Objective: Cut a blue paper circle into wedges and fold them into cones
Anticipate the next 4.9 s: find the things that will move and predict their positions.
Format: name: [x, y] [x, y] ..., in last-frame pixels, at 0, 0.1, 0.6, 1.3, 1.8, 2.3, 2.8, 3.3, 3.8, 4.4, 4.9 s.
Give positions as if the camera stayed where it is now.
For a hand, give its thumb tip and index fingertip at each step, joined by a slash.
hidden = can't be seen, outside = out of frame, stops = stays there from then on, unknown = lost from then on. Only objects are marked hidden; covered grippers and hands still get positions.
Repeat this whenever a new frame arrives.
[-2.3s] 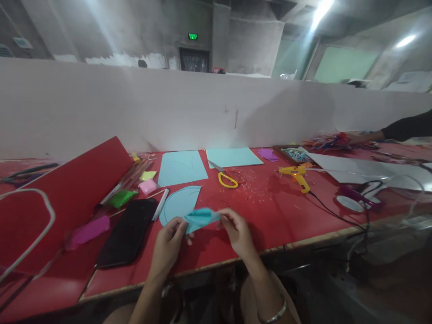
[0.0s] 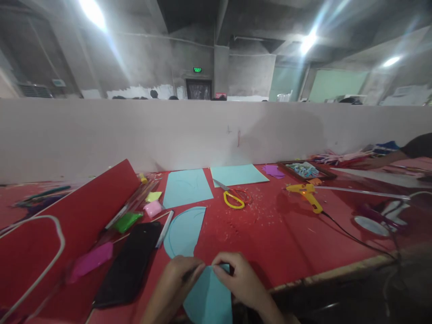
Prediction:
light blue paper wedge: [210, 296] [212, 299] [194, 295] [217, 294] [209, 248] [226, 233] [227, 235] [234, 236] stops
light blue curved paper with pen lines: [184, 231] [184, 231] [184, 231] [184, 231] [184, 231] [188, 240] [186, 236] [203, 242] [220, 247] [220, 257] [221, 256]
left hand: [206, 267]/[206, 279] [207, 269]/[210, 277] [192, 264]/[190, 279] [192, 261]/[195, 266] [188, 261]/[187, 238] [197, 268]/[190, 244] [183, 255]/[187, 236] [194, 246]/[200, 242] [214, 258]/[215, 246] [209, 250]/[206, 262] [208, 249]/[207, 263]
right hand: [214, 267]/[210, 276] [217, 269]/[212, 276] [226, 261]/[227, 270] [218, 258]/[220, 273] [231, 244]/[230, 224] [216, 259]/[220, 236] [220, 260]/[219, 239] [217, 259]/[219, 237] [222, 257]/[218, 238] [219, 257]/[215, 243] [220, 254]/[215, 251]

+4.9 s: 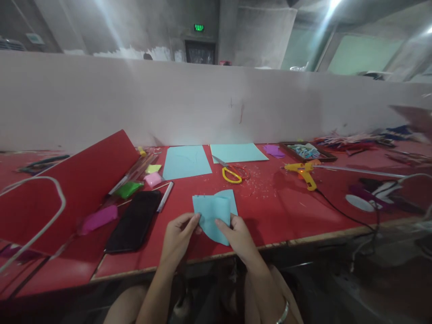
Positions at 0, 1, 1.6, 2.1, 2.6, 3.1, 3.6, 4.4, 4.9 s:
light blue curved paper with pen lines: [213, 216] [213, 219] [215, 226] [214, 227] [208, 228] [206, 227] [203, 223] [198, 217] [204, 211]
left hand: [202, 214]/[202, 225] [199, 215]/[200, 223] [200, 219]/[200, 230] [203, 217]/[202, 225] [199, 214]/[194, 228] [193, 214]/[191, 226] [188, 212]/[189, 220] [183, 210]/[182, 224] [191, 216]/[188, 225]
right hand: [214, 218]/[209, 216] [214, 219]/[209, 218] [224, 209]/[222, 219] [227, 207]/[228, 223] [218, 214]/[220, 230] [213, 219]/[223, 237] [211, 223]/[225, 241] [210, 225]/[222, 242] [223, 210]/[221, 218]

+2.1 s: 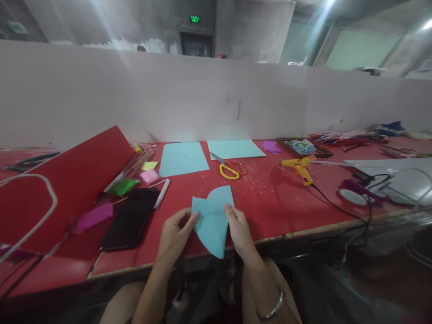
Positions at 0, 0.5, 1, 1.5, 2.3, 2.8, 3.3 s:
light blue curved paper with pen lines: [211, 223] [205, 225] [203, 224] [199, 219] [194, 214] [201, 208] [193, 232]
left hand: [200, 214]/[199, 221] [195, 211]/[191, 225] [190, 211]/[188, 223] [185, 209]/[186, 217] [180, 207]/[179, 221] [187, 212]/[185, 222] [191, 217]/[189, 205]
right hand: [224, 203]/[226, 219] [215, 210]/[217, 226] [210, 215]/[221, 233] [208, 219]/[222, 236] [207, 221]/[219, 237] [220, 206]/[218, 214] [205, 221]/[204, 230]

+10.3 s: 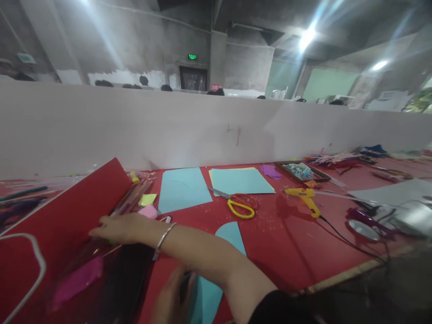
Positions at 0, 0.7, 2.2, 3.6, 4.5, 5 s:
light blue curved paper with pen lines: [205, 300] [222, 254] [224, 258] [218, 265] [219, 266] [217, 277]
left hand: [194, 274]/[196, 270] [226, 242]/[222, 248] [184, 245]/[185, 245] [209, 260]/[209, 265] [200, 251]/[192, 263] [206, 245]/[206, 246]

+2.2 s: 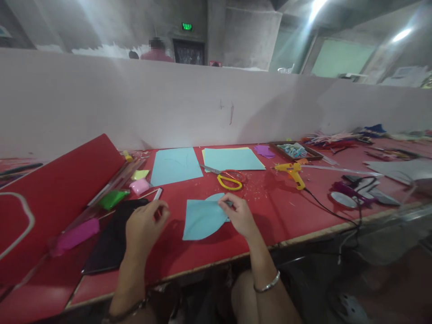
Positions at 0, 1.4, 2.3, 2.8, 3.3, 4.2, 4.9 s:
light blue curved paper with pen lines: [203, 219] [198, 224] [199, 225] [196, 233] [194, 234] [192, 230] [210, 211]
left hand: [168, 209]/[170, 210] [188, 219]/[190, 225] [181, 213]/[174, 223] [188, 209]/[190, 211] [185, 208]/[179, 222] [178, 206]/[173, 223] [174, 210]/[172, 218]
right hand: [217, 204]/[217, 211] [213, 205]/[210, 208] [214, 208]/[212, 196] [204, 213]/[200, 204] [209, 206]/[210, 212] [204, 209]/[212, 223] [221, 199]/[229, 214]

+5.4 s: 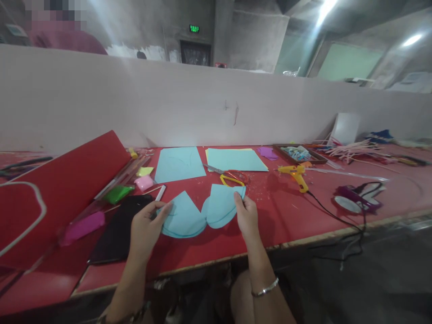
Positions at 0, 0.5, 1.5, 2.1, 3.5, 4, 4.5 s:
light blue curved paper with pen lines: [222, 204] [235, 198] [202, 204] [199, 209] [194, 213] [203, 202] [225, 193]
light blue paper wedge with pen lines: [183, 217] [172, 206] [189, 217] [179, 205] stops
left hand: [171, 205]/[169, 210] [154, 201]/[153, 202] [182, 208]/[188, 196] [184, 209]/[188, 203] unknown
right hand: [236, 192]/[239, 208] [247, 190]/[242, 200] [214, 208]/[217, 191] [217, 209]/[207, 202] [217, 217]/[205, 204] [218, 205]/[219, 205] [236, 199]/[239, 191]

